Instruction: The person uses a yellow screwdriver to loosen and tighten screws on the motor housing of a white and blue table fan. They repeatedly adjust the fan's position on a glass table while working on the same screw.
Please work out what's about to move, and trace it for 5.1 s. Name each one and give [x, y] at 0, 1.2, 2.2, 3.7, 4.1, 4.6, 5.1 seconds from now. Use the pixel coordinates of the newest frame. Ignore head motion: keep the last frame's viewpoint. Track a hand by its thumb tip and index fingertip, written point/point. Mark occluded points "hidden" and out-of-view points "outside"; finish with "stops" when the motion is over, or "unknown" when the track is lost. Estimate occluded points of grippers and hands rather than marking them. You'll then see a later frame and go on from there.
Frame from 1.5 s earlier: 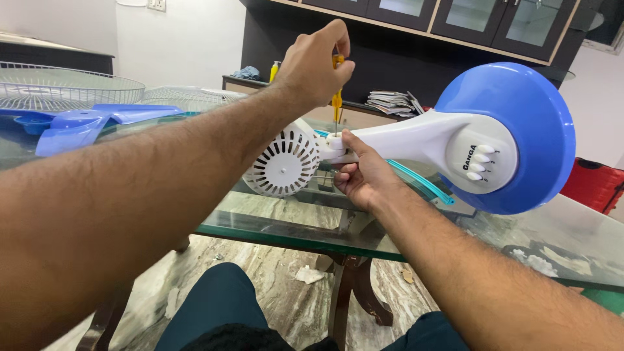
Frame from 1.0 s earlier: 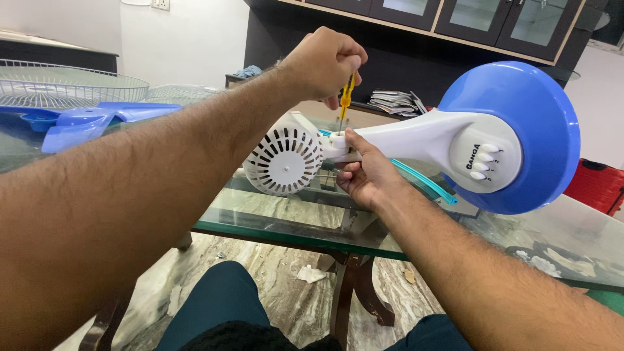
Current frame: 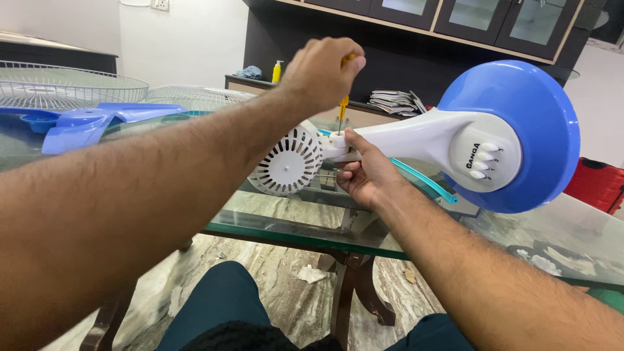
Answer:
left hand: [357, 57]/[355, 63] [347, 64]/[330, 52] [359, 61]/[337, 62] [354, 64]/[335, 62] [351, 63]/[337, 52] [353, 56]/[357, 57] [359, 65]/[334, 62]

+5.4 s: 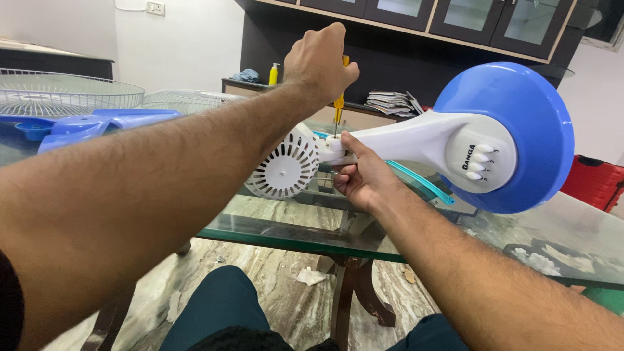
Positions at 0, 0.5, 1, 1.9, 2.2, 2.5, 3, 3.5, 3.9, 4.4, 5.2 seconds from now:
left hand: [351, 66]/[336, 59] [349, 59]/[349, 73] [349, 64]/[338, 72] [357, 71]/[355, 62] [341, 61]/[348, 57] [341, 66]/[337, 70] [351, 67]/[332, 79] [342, 57]/[330, 71] [349, 59]/[345, 82] [346, 66]/[330, 77] [344, 68]/[349, 54]

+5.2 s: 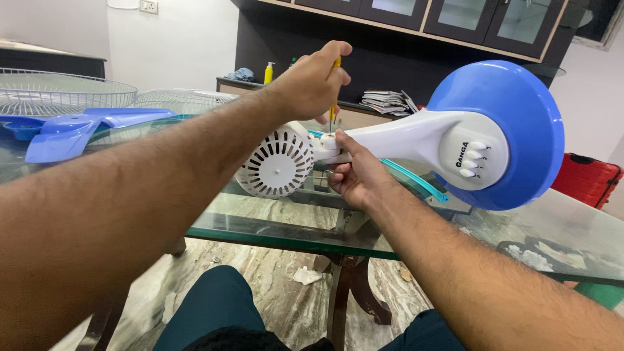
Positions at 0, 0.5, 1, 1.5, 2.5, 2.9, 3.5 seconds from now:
yellow screwdriver: [334, 96] [339, 92] [339, 92] [336, 93] [341, 93] [347, 96] [337, 96]
left hand: [339, 69]/[345, 55] [361, 73]/[345, 68] [355, 70]/[340, 70] [342, 62]/[348, 48] [361, 72]/[350, 60] [358, 63]/[364, 56] [352, 67]/[335, 55]

